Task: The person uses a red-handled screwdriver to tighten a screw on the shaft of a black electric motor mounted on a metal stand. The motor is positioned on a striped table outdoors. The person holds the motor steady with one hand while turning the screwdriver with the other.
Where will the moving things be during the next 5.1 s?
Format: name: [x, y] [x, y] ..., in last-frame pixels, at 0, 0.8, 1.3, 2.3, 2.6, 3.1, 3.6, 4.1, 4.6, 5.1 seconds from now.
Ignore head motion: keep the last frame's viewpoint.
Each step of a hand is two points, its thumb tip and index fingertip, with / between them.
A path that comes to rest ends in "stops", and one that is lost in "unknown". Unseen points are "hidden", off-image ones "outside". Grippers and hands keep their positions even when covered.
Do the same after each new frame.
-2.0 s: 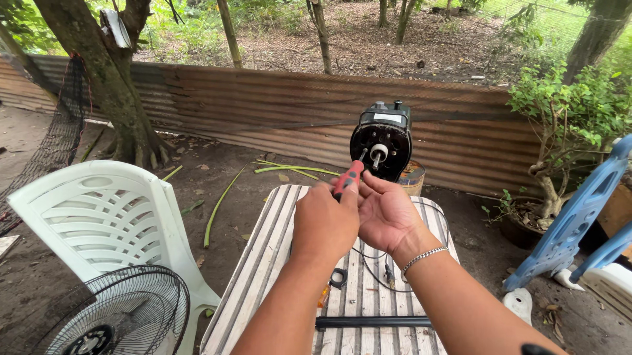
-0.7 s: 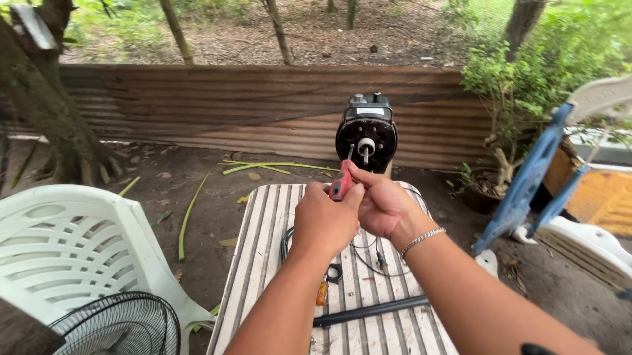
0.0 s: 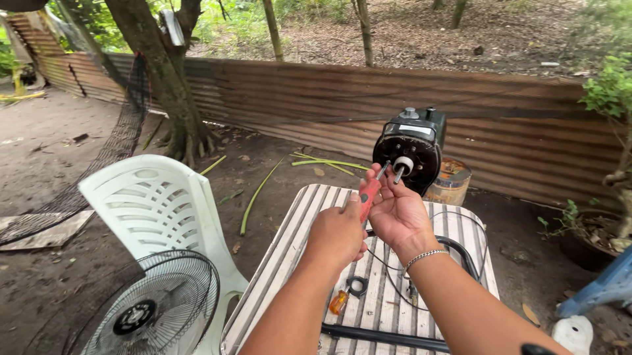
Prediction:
red-handled screwdriver: [369, 194] [370, 191] [365, 209] [377, 210] [382, 213] [378, 209] [378, 212] [376, 214] [375, 227] [407, 279]
left hand: [357, 191]/[364, 224] [361, 186]/[361, 231] [349, 197]/[358, 231] [392, 163]/[392, 174] [391, 160]/[391, 165] [389, 161]/[389, 172] [390, 162]/[391, 167] [390, 160]/[391, 168] [385, 162]/[387, 170] [359, 215]/[355, 224]
right hand: [393, 171]/[385, 166] [391, 174]/[385, 170] [380, 184]/[367, 183] [384, 187]/[373, 190] [382, 185]/[374, 197] [376, 186]/[370, 199] [380, 193]/[369, 203] [377, 196]/[375, 204] [374, 209]/[373, 214] [400, 263]/[397, 266]

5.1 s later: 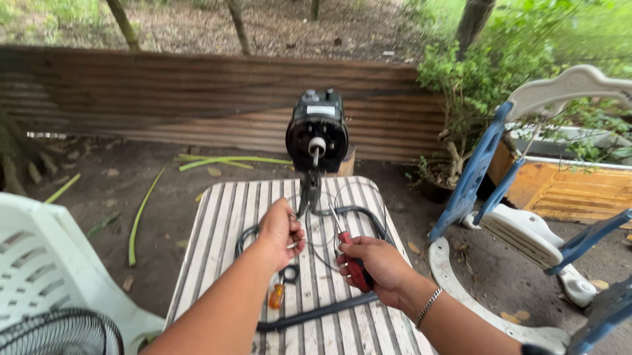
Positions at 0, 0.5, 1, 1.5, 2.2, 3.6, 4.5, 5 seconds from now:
red-handled screwdriver: [353, 258] [358, 294] [363, 307] [373, 323] [367, 334] [343, 309] [326, 219] [312, 212]
left hand: [292, 208]/[290, 218] [322, 278]/[321, 294] [312, 288]/[309, 288] [306, 293]/[301, 281] [308, 295]/[308, 295] [186, 243]/[179, 238] [336, 236]/[317, 211] [331, 223]/[306, 208]
right hand: [343, 245]/[340, 249] [348, 282]/[348, 286] [353, 294]/[353, 298] [363, 309]/[363, 314] [357, 318]/[357, 321] [332, 296]/[333, 302] [332, 182]/[317, 194] [312, 188]/[302, 193]

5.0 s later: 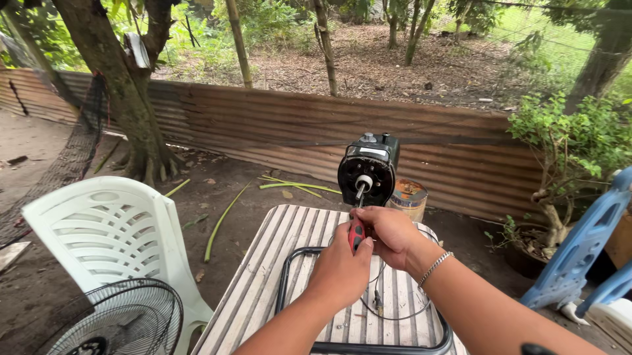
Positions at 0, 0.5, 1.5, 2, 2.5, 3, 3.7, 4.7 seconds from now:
left hand: [369, 241]/[352, 225] [362, 226]/[347, 233] [345, 223]/[356, 254] [359, 226]/[365, 256] [342, 222]/[363, 254] [341, 218]/[355, 241] [352, 214]/[364, 237] [354, 230]/[349, 248]
right hand: [361, 210]/[351, 214] [362, 206]/[354, 209] [357, 212]/[352, 216] [363, 213]/[354, 220] [365, 216]/[353, 219] [362, 219]/[342, 220] [357, 203]/[348, 218] [359, 211]/[355, 226]

